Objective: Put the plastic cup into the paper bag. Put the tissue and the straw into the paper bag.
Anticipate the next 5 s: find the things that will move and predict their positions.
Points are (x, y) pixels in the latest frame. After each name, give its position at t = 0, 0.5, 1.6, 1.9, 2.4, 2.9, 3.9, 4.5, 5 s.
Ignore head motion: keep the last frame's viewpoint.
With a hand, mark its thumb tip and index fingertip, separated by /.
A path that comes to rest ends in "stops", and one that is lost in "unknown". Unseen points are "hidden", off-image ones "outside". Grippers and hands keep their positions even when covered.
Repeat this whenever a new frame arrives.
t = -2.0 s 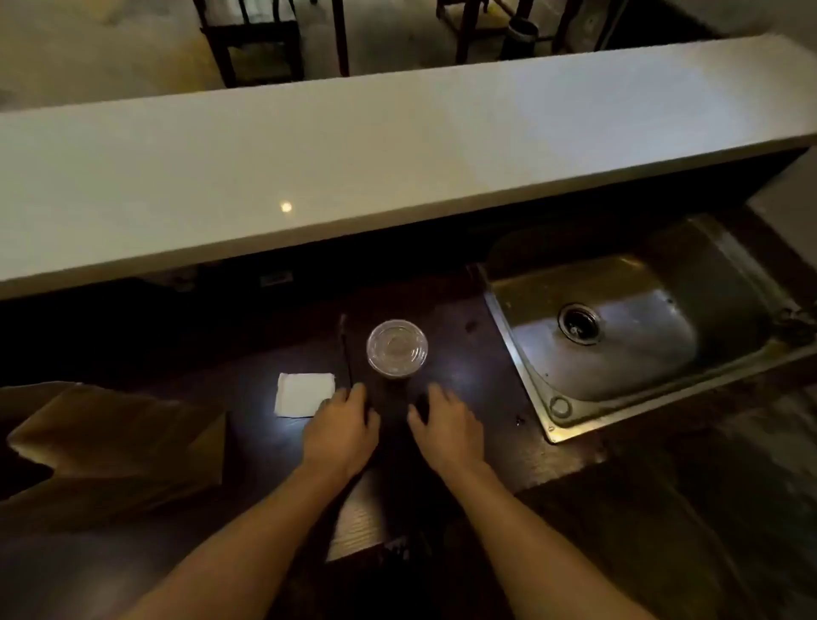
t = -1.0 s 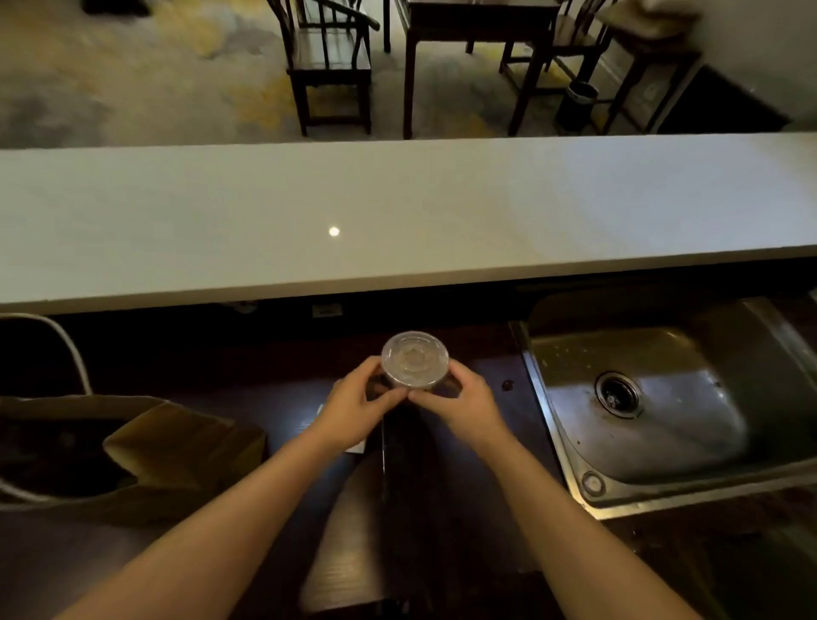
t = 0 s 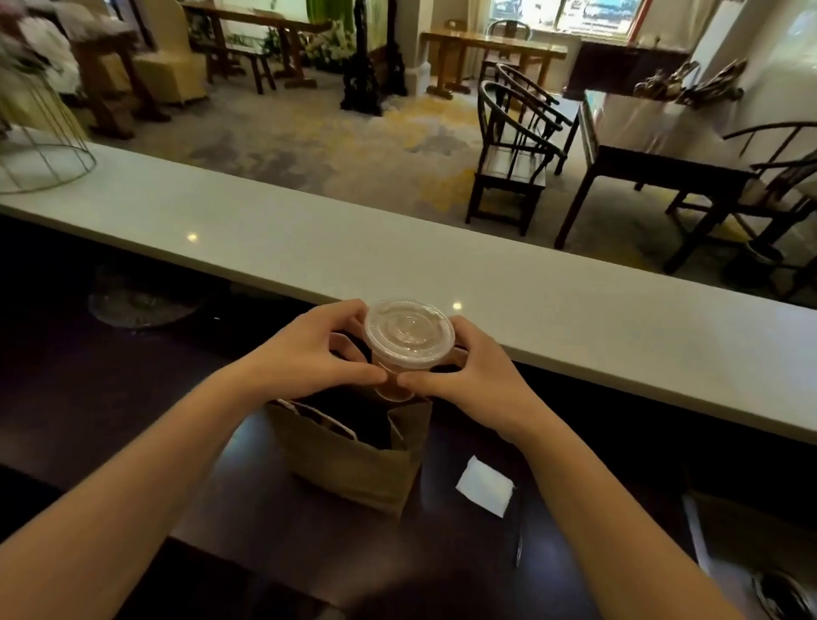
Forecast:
clear plastic cup with lid: (407, 344) (362, 355) (363, 399) (365, 427) (371, 441) (360, 439) hidden (376, 447) (376, 447)
wrapped black straw: (522, 527) (522, 527) (522, 527) (522, 527) (522, 527) (522, 527) (522, 527) (522, 527) (527, 490)
brown paper bag with handles: (351, 444) (351, 444) (369, 429) (377, 429) (378, 428) (371, 425) (364, 422) stops
left hand: (389, 377)/(391, 329) (330, 371)/(339, 367) (317, 468)/(347, 394) (320, 457)/(348, 400) (323, 455)/(345, 403) (322, 463)/(335, 403) (581, 346)/(574, 336) (523, 461)/(513, 455) (487, 496)/(485, 462)
right hand: (398, 382)/(417, 329) (344, 386)/(379, 318) (355, 438)/(373, 372) (371, 461)/(376, 383) (374, 458)/(384, 429) (367, 450)/(376, 436) (605, 345)/(618, 344) (551, 477)/(559, 474) (524, 494)/(536, 495)

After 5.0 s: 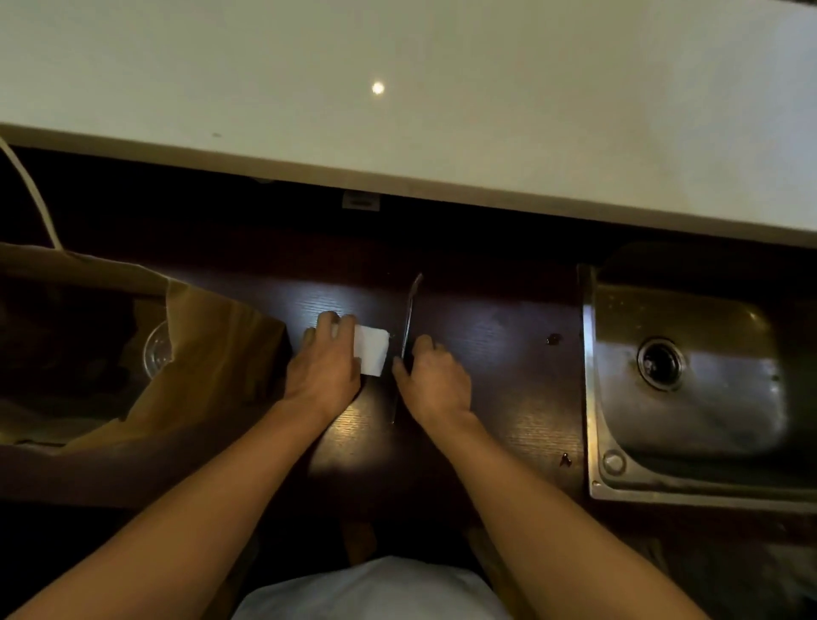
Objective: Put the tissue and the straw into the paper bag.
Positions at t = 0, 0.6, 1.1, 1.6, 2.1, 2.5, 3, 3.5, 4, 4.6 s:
clear plastic cup with lid: (160, 350) (160, 350) (160, 350) (160, 350) (160, 350) (160, 350) (160, 350) hidden hidden (173, 366)
white folded tissue: (366, 349) (359, 371) (9, 320) outside hidden hidden hidden hidden outside outside
wrapped black straw: (405, 345) (422, 346) (177, 226) outside (11, 310) outside outside (30, 351) (64, 363) (107, 378)
brown paper bag with handles: (128, 358) (128, 358) (128, 358) (128, 358) (128, 358) (128, 358) outside (18, 362) (21, 364) (54, 371)
left hand: (355, 363)/(352, 324) (363, 384)/(348, 358) (44, 313)/(39, 308) outside (56, 327)/(88, 321) (70, 332)/(98, 318) outside outside/(22, 418) outside/(29, 423) outside/(41, 409)
right hand: (398, 353)/(416, 347) (407, 364)/(418, 364) (197, 242)/(180, 255) outside (91, 339)/(95, 336) (90, 354)/(91, 346) (109, 349)/(108, 325) (147, 334)/(151, 321) (173, 344)/(178, 318) (174, 354)/(191, 338)

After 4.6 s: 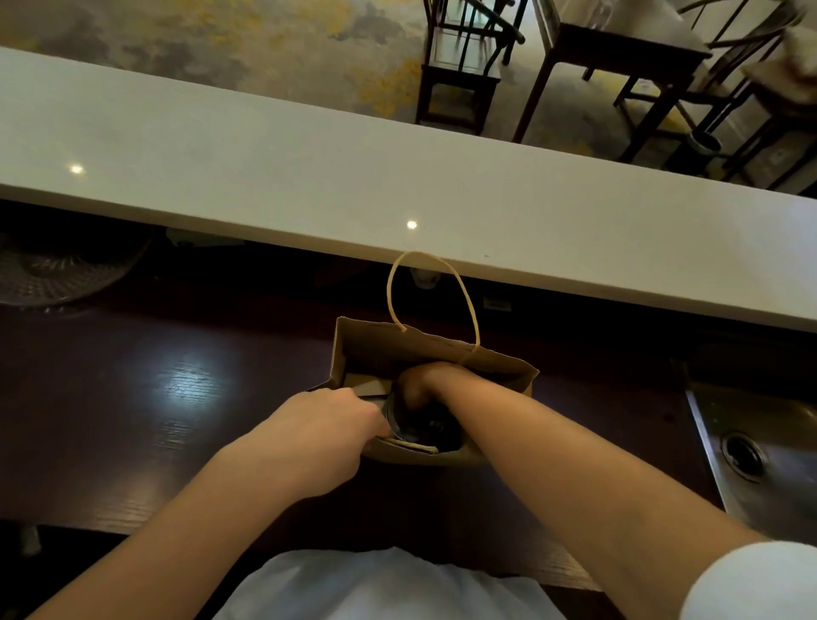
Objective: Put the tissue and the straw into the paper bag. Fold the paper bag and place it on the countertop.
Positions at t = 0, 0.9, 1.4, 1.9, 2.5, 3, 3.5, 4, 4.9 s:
brown paper bag with handles: (425, 394) (418, 392) (417, 394) (407, 397) (405, 401) (402, 406) (433, 422) (428, 409) (421, 403)
left hand: (362, 425)/(395, 426) (372, 423)/(400, 420) (349, 425)/(348, 329) (369, 453)/(356, 406) (352, 406)/(356, 370) (346, 399)/(365, 371) (362, 403)/(381, 399) (373, 409)/(377, 386) (369, 383)/(377, 376)
right hand: (404, 408)/(401, 399) (507, 361)/(482, 353) (530, 439)/(540, 377) (453, 481)/(452, 445) (464, 428)/(464, 391) (455, 407)/(463, 376) (504, 428)/(501, 408) (473, 428)/(476, 391) (477, 408)/(480, 404)

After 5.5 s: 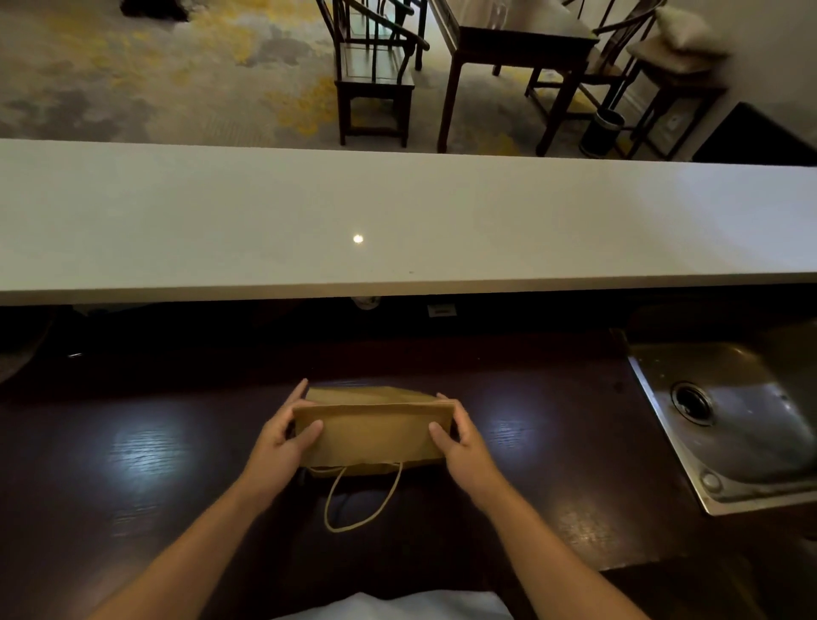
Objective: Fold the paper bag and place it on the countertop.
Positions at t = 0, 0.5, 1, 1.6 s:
brown paper bag with handles: (374, 431) (400, 350) (439, 194) (434, 213)
left hand: (322, 425)/(330, 398) (329, 328)/(320, 289) (349, 136)/(342, 95) (368, 168)/(356, 125)
right hand: (430, 425)/(432, 393) (466, 332)/(480, 304) (535, 129)/(559, 106) (501, 176)/(520, 161)

